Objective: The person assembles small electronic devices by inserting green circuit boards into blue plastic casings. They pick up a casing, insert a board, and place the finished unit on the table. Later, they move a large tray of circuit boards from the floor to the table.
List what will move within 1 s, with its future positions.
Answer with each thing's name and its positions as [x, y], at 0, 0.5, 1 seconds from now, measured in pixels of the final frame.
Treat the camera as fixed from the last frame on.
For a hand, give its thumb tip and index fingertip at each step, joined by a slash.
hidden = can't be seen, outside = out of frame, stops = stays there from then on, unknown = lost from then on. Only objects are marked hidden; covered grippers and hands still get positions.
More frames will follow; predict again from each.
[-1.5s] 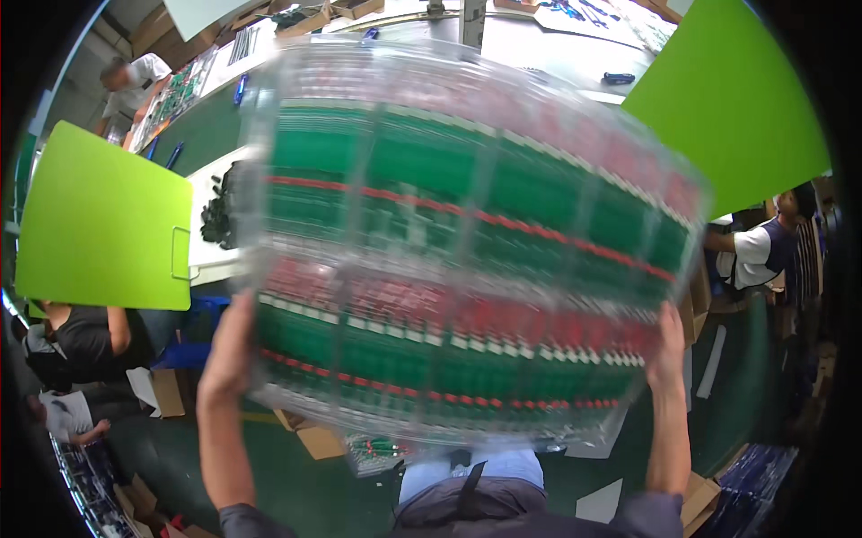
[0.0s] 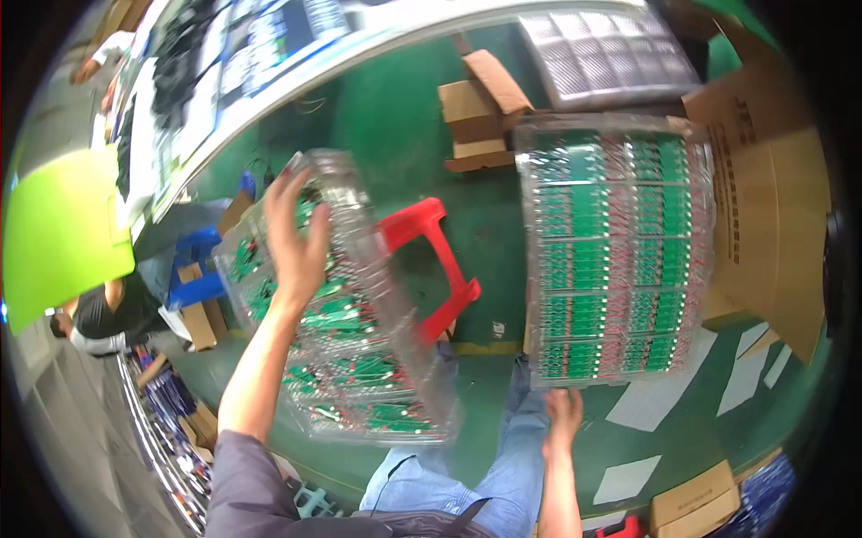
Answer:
clear plastic tray of loosely piled green circuit boards: [339, 312] [348, 307] [416, 320]
left hand: [325, 212]/[307, 178] [256, 330]/[280, 321] [281, 338]/[312, 323]
right hand: [563, 391]/[566, 383] [391, 331]/[433, 297] [530, 371]/[564, 341]

